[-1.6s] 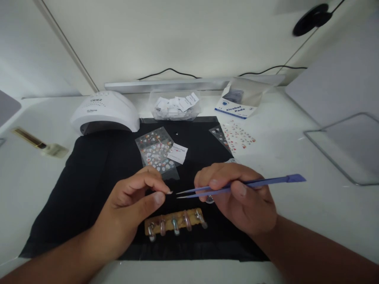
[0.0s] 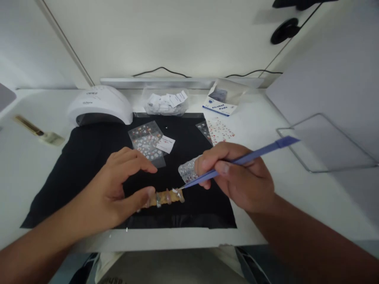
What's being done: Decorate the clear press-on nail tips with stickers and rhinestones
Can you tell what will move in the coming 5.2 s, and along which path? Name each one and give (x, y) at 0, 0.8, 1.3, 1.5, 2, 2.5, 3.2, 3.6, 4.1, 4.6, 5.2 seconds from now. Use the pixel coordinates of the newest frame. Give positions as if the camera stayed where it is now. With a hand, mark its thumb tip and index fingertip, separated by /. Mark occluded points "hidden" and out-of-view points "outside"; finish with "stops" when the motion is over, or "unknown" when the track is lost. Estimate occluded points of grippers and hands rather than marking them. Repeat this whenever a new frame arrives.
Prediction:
purple tweezers: (240, 162) (214, 164) (212, 164) (211, 164) (210, 164) (210, 164) (224, 152) (227, 150) (232, 144) (244, 140) (252, 142)
tiny white nail sticker: (178, 189) (186, 196) (185, 196) (183, 196) (182, 195) hidden hidden hidden hidden hidden hidden
left hand: (152, 184)/(158, 174) (180, 197)/(177, 197) (180, 198)/(179, 195) (180, 196)/(179, 195) (176, 197)/(179, 201) (176, 203)/(180, 207) (174, 198)/(186, 205) (174, 196)/(188, 206) (168, 192)/(190, 187) (147, 137)/(147, 126) (146, 139)/(144, 128)
right hand: (211, 162)/(200, 169) (194, 172)/(194, 175) (194, 173)/(193, 177) (193, 172)/(193, 176) (192, 172)/(191, 176) (192, 172)/(190, 176) (202, 157)/(203, 159) (207, 153)/(207, 154) (225, 137)/(218, 148) (231, 134)/(221, 136) (231, 135)/(227, 117)

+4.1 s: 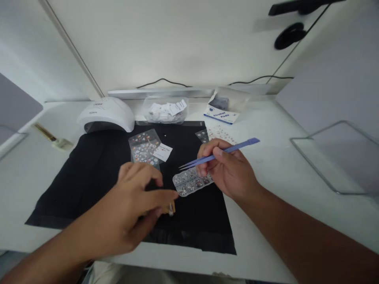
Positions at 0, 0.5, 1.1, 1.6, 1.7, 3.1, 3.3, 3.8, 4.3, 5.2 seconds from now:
purple tweezers: (219, 154) (233, 149) (240, 152) (195, 145) (195, 146) (207, 143) (208, 144) (208, 148) (205, 147) (175, 159)
clear sheet of orange and white stickers: (144, 144) (146, 140) (147, 140) (145, 140) (144, 139) (97, 141) (90, 148) stops
clear sheet of colorful ring stickers: hidden hidden hidden hidden hidden (148, 161) (148, 161) (148, 156) (142, 154) (144, 163)
left hand: (152, 201)/(175, 197) (144, 144)/(144, 134) (144, 146)/(143, 136) (147, 144)/(146, 134) (148, 147)/(147, 136) (125, 150)/(122, 134) (143, 157)/(143, 145) (142, 155)/(142, 144) (136, 152)/(138, 143) (143, 155)/(146, 148)
right hand: (210, 146)/(207, 157) (219, 143)/(210, 145) (217, 144)/(215, 125) (176, 138)/(174, 127) (178, 141)/(175, 130) (203, 137)/(188, 137) (202, 136)/(189, 136) (199, 141)/(185, 142) (198, 140)/(185, 141) (164, 156)/(154, 160)

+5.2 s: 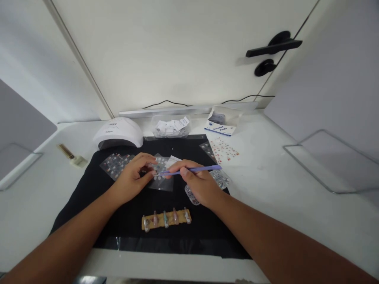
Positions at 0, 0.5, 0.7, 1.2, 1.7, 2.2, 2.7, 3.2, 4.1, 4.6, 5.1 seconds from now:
purple tweezers: (188, 170) (214, 181) (218, 188) (209, 201) (201, 200) (198, 196) (197, 196) (198, 196) (200, 192) (202, 192) (206, 197)
clear sheet of colorful ring stickers: (161, 175) (164, 185) (167, 189) (163, 195) (157, 199) (157, 202) (157, 203) (158, 204) (157, 207) (157, 203) (156, 195)
left hand: (157, 168)/(157, 162) (161, 180)/(150, 143) (165, 180)/(162, 161) (164, 192)/(162, 180) (161, 195)/(167, 184) (163, 202)/(166, 196) (164, 205)/(167, 199) (164, 207)/(166, 202) (163, 209)/(166, 196) (157, 194)/(161, 182) (153, 181)/(154, 173)
right hand: (180, 168)/(169, 172) (210, 180)/(189, 182) (216, 192)/(191, 190) (207, 211)/(178, 202) (206, 204)/(180, 197) (205, 201)/(179, 199) (203, 200)/(177, 199) (202, 201)/(177, 199) (202, 193)/(180, 196) (204, 193)/(182, 196) (206, 198)/(185, 199)

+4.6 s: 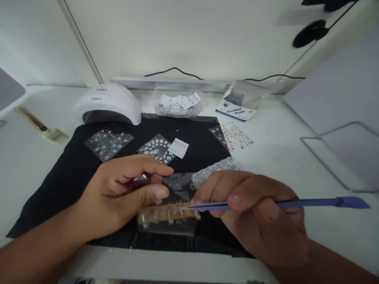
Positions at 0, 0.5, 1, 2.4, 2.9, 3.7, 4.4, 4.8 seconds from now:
purple tweezers: (275, 204) (292, 218) (288, 215) (199, 197) (193, 190) (190, 188) stops
clear sheet of colorful ring stickers: (170, 204) (165, 188) (162, 179) (156, 169) stops
left hand: (167, 188)/(176, 174) (161, 170)/(165, 159) (161, 160)/(159, 152) (148, 241)/(143, 203) (142, 215)/(139, 209) (141, 216)/(140, 211) (141, 216)/(140, 212) (140, 219)/(143, 207)
right hand: (270, 203)/(232, 207) (276, 214)/(246, 217) (272, 206)/(257, 215) (168, 199)/(166, 210) (167, 192)/(165, 200) (166, 193)/(162, 200) stops

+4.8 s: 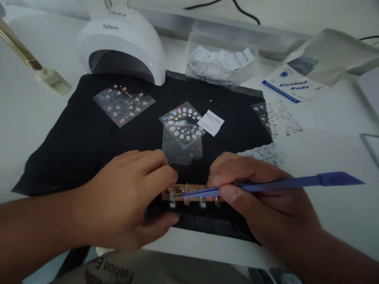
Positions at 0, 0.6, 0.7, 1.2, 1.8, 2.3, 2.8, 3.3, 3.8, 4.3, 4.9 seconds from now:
purple tweezers: (270, 185) (276, 182) (285, 178) (335, 158) outside outside (370, 138) (367, 138) (354, 138) (351, 139) hidden
clear sheet of colorful ring stickers: (182, 144) (182, 144) (182, 144) (182, 144) (182, 144) (181, 147) (180, 148) (176, 144) (182, 139) (183, 131) (223, 157)
clear sheet of white round stickers: (182, 125) (182, 125) (182, 125) (182, 125) (182, 125) (188, 123) (191, 123) (192, 121) (199, 119) stops
left hand: (169, 202)/(172, 189) (160, 199)/(164, 215) (162, 196)/(172, 211) (161, 189)/(188, 200) (173, 135)/(183, 127) (186, 137)/(189, 108) (184, 123)/(184, 109) (186, 133)/(188, 105) (181, 147)/(180, 105) (174, 141)/(172, 123) (201, 164)/(214, 137)
right hand: (215, 181)/(212, 189) (224, 181)/(219, 186) (232, 175)/(228, 179) (298, 149)/(283, 149) outside/(341, 138) (369, 113)/(337, 133) (360, 115)/(318, 133) (362, 116)/(316, 136) (344, 116)/(309, 135) (345, 116)/(309, 137) unknown

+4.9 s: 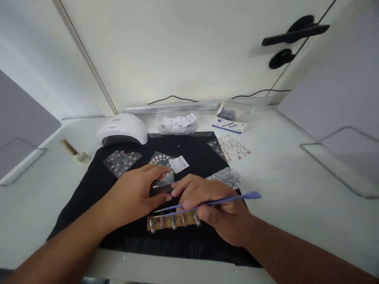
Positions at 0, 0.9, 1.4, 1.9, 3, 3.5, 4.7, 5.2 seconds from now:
purple tweezers: (206, 204) (217, 192) (222, 195) (215, 201) (213, 193) (217, 198) (245, 224) (238, 221)
clear sheet of colorful ring stickers: (162, 183) (163, 180) (162, 177) (161, 176) (163, 180) (165, 183) (173, 186) (172, 189)
left hand: (165, 192)/(171, 172) (159, 180)/(152, 141) (157, 176)/(166, 172) (154, 171)/(166, 169) (165, 188)/(171, 176) (167, 189)/(172, 183) (171, 205)/(178, 190) (169, 203)/(172, 196)
right hand: (199, 214)/(181, 212) (215, 192)/(197, 190) (217, 199)/(198, 195) (206, 211)/(187, 204) (209, 199)/(192, 191) (212, 202)/(191, 196) (225, 235)/(196, 220) (220, 229)/(197, 219)

